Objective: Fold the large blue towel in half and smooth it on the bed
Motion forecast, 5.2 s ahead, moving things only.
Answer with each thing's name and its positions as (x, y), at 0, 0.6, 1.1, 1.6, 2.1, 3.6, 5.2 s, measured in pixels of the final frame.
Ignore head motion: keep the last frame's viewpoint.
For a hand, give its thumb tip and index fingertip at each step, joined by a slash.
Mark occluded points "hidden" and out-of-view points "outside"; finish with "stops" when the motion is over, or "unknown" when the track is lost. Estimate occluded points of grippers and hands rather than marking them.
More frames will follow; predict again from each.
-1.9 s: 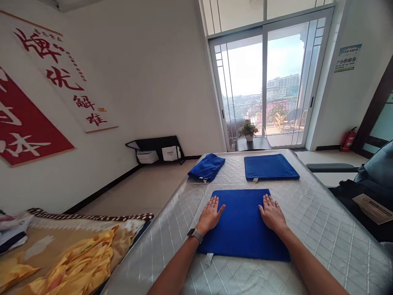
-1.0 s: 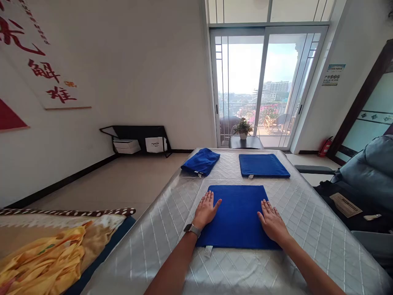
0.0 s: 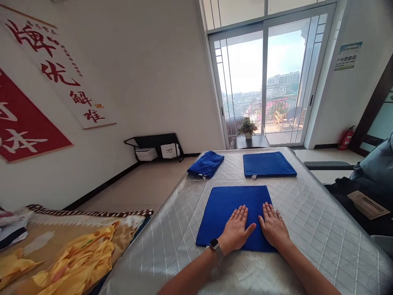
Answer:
folded blue towel: (236, 213) (236, 213) (236, 213) (236, 213) (236, 213) (234, 214) (269, 226)
right hand: (260, 218)/(264, 206) (260, 220)/(264, 207) (261, 239)/(266, 222) (264, 244)/(264, 226) (261, 241)/(266, 224) (272, 234)/(268, 233) (332, 204)/(321, 191)

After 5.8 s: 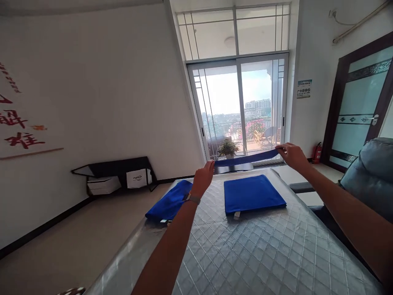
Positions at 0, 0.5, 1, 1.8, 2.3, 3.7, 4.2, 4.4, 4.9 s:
folded blue towel: (247, 159) (251, 190) stops
large blue towel: (170, 202) (170, 202) (170, 202) (170, 202) (170, 202) (153, 200) (60, 285) (104, 270) (159, 203)
right hand: (279, 151)/(276, 149) (282, 200)/(278, 197) (283, 203)/(280, 202) (273, 208)/(270, 198) (274, 206)/(272, 198) (276, 206)/(276, 199) (276, 206)/(276, 199) (276, 205)/(276, 199) (260, 209)/(258, 204)

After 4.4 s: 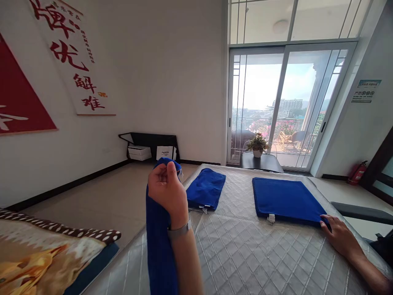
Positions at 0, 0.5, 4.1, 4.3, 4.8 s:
large blue towel: (160, 242) (216, 189) outside outside outside
left hand: (172, 163)/(168, 167) (212, 170)/(209, 170) (155, 270)/(145, 284) (181, 257)/(168, 268) (183, 274)/(183, 274)
right hand: (321, 224)/(320, 216) (313, 225)/(308, 219) outside (380, 292)/(369, 282) (374, 286)/(360, 271)

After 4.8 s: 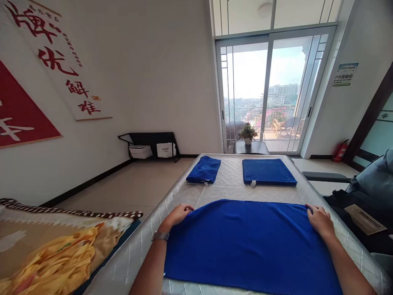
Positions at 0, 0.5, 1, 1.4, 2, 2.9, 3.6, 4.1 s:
large blue towel: (249, 242) (249, 242) (251, 241) (252, 240) (251, 240) (252, 233) stops
left hand: (194, 211)/(195, 213) (188, 214)/(188, 214) (188, 208)/(188, 209) (188, 199)/(189, 195) (186, 200)/(189, 199) (193, 198)/(191, 192) (199, 200)/(197, 194) (200, 200)/(197, 194)

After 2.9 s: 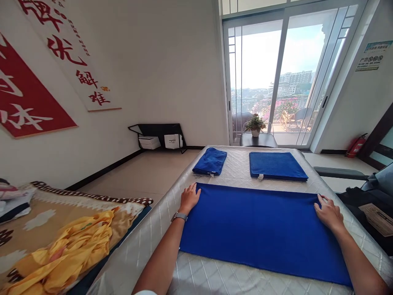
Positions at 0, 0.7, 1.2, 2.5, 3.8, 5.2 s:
right hand: (316, 202)/(318, 195) (320, 204)/(319, 197) (321, 205)/(320, 199) (212, 203)/(215, 193) (308, 203)/(314, 197) (221, 201)/(226, 191)

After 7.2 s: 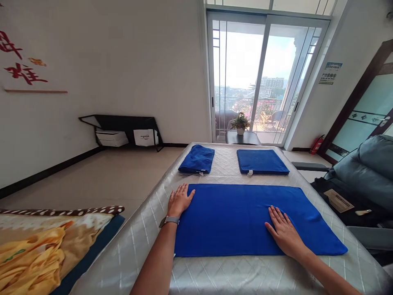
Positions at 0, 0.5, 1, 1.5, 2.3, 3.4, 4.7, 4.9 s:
right hand: (267, 225)/(268, 210) (320, 226)/(323, 217) (236, 210)/(239, 197) (271, 202)/(276, 193) (241, 199)/(239, 189) (291, 194)/(294, 188) (260, 193)/(262, 186) (281, 193)/(282, 187)

